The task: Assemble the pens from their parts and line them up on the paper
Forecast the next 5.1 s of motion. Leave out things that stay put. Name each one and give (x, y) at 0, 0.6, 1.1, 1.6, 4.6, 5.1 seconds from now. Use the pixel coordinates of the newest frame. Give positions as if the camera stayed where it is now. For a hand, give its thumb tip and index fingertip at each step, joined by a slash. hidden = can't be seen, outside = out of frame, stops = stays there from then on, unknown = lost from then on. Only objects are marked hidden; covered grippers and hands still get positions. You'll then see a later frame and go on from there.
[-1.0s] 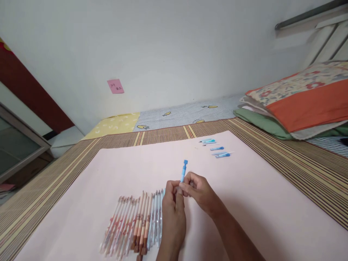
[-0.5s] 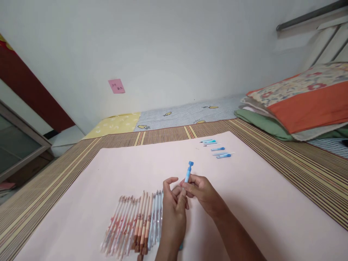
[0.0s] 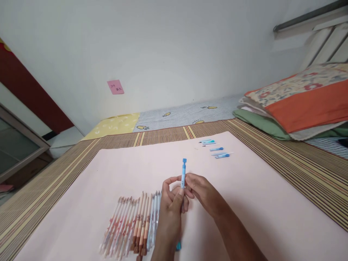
light blue pen with blue topper: (183, 181) (182, 179) (189, 194) outside (179, 218) (179, 218)
left hand: (182, 186)/(180, 179) (182, 186)/(168, 170) (187, 200)/(177, 180) outside unknown
right hand: (185, 176)/(179, 183) (180, 180)/(179, 188) (189, 186)/(189, 193) outside (189, 227)/(186, 216) (211, 200)/(208, 202)

